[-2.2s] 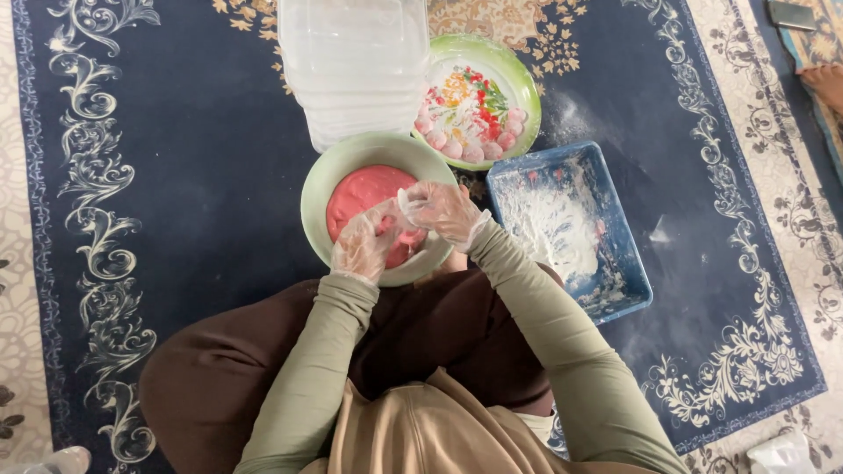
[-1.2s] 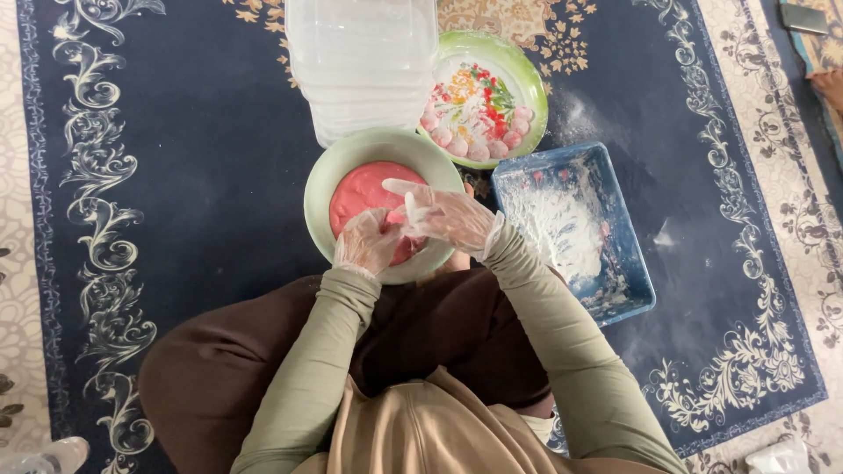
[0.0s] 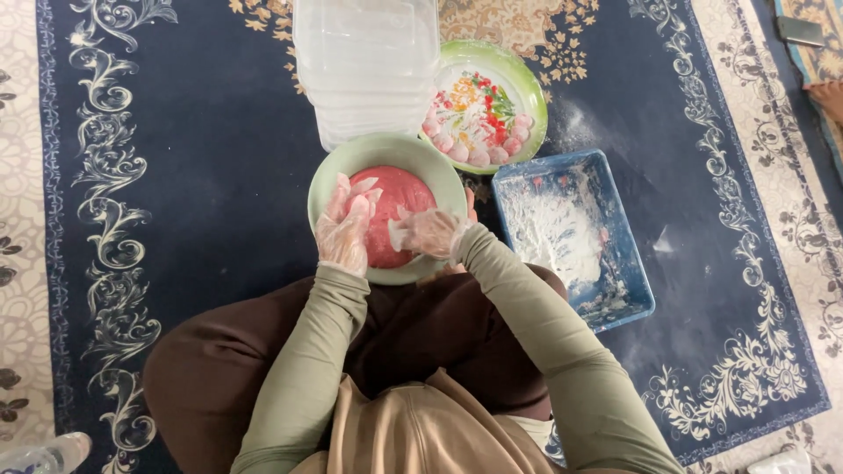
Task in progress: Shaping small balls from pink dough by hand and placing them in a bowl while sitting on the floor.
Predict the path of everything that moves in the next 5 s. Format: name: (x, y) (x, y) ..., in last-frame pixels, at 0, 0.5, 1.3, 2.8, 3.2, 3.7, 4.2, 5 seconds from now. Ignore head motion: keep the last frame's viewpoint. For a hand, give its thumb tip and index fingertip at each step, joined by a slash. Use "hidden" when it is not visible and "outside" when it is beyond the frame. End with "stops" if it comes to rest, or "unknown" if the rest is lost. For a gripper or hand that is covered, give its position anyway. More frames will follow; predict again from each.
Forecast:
left hand: (362, 200)/(345, 177) (376, 205)/(365, 176) (385, 200)/(365, 193) (370, 196)/(342, 177) (370, 194)/(344, 176) (385, 207)/(349, 179) (380, 202)/(357, 174) (352, 200)/(330, 176)
right hand: (413, 236)/(405, 231) (461, 186)/(414, 176) (467, 187)/(417, 171) (469, 180)/(408, 161) (485, 192)/(417, 172) (467, 177)/(400, 157) (465, 179)/(412, 162) (458, 174)/(425, 167)

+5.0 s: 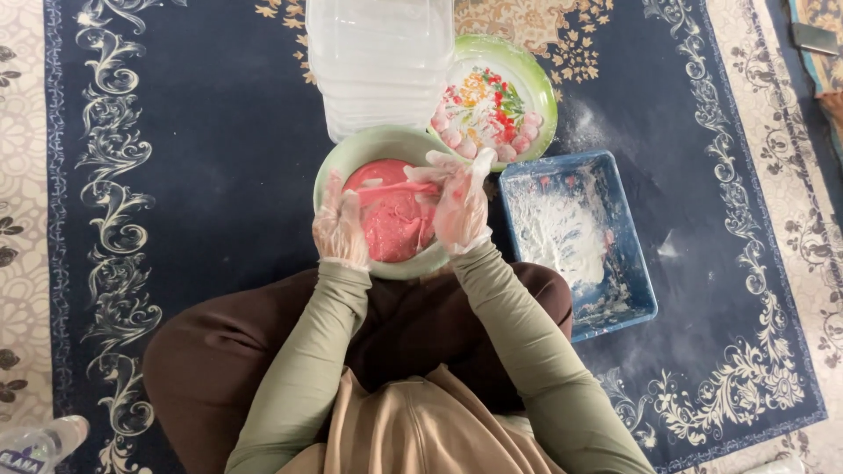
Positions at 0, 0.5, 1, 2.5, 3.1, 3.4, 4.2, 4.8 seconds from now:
small piece of pink dough: (391, 188) (378, 193) (376, 198) (385, 214) (392, 188) (391, 194) (387, 193) (387, 203)
left hand: (354, 192)/(334, 167) (372, 189)/(344, 163) (380, 195)/(343, 167) (378, 182)/(340, 161) (343, 184)/(306, 161) (379, 195)/(350, 167) (372, 198)/(343, 164) (397, 208)/(369, 159)
right hand: (463, 168)/(430, 160) (489, 174)/(408, 148) (459, 176)/(404, 168) (474, 172)/(389, 160) (485, 157)/(436, 150) (476, 174)/(406, 152) (472, 188)/(447, 166) (471, 176)/(410, 166)

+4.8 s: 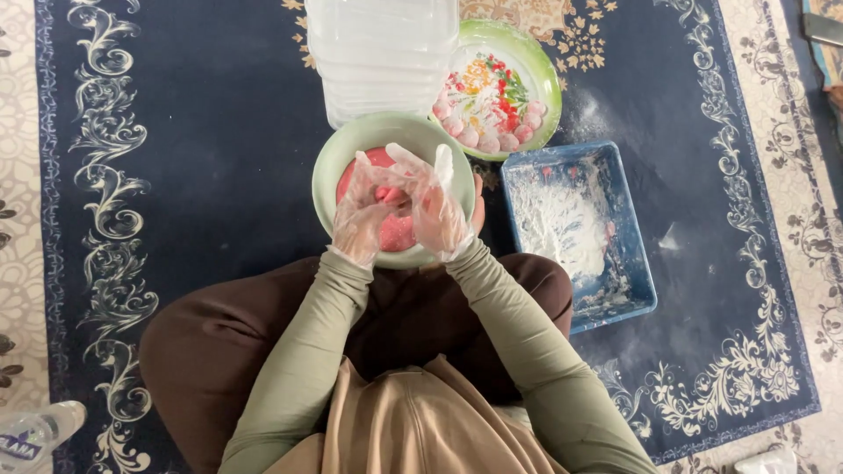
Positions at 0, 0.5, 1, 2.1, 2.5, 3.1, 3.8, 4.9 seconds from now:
small piece of pink dough: (390, 196) (384, 193) (369, 189) (367, 184) (366, 182) (379, 195) stops
left hand: (400, 201)/(372, 151) (365, 173)/(336, 155) (361, 178)/(342, 157) (359, 173)/(343, 159) (340, 175)/(342, 158) (354, 176)/(362, 162) (395, 207)/(365, 152) (365, 175)/(367, 163)
right hand: (476, 170)/(414, 159) (478, 175)/(428, 158) (473, 180)/(400, 153) (444, 199)/(385, 174) (468, 170)/(408, 145) (486, 173)/(411, 147) (481, 165)/(435, 136) (480, 173)/(428, 158)

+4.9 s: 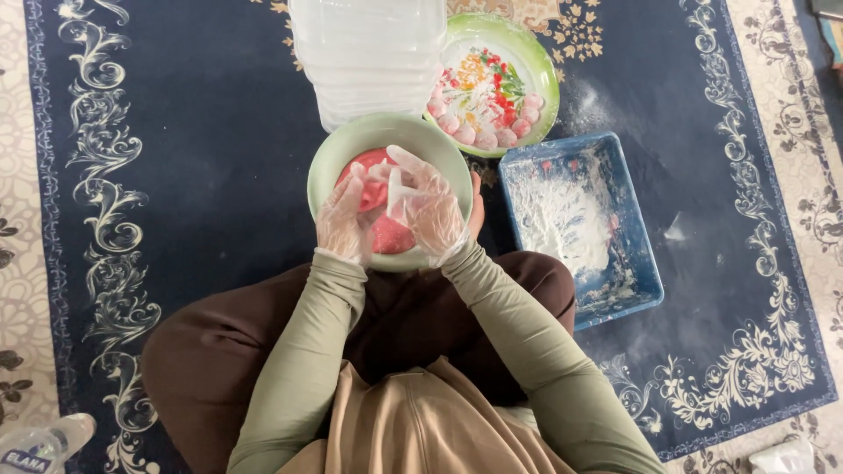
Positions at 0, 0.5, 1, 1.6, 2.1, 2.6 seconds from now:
left hand: (358, 175)/(361, 164) (377, 181)/(377, 170) (359, 178)/(374, 172) (373, 181)/(385, 176) (392, 208)/(403, 198) (401, 206)/(423, 191)
right hand: (474, 169)/(421, 156) (475, 169)/(427, 156) (472, 171)/(397, 158) (467, 162)/(404, 155) (436, 175)/(401, 148) (477, 173)/(431, 128)

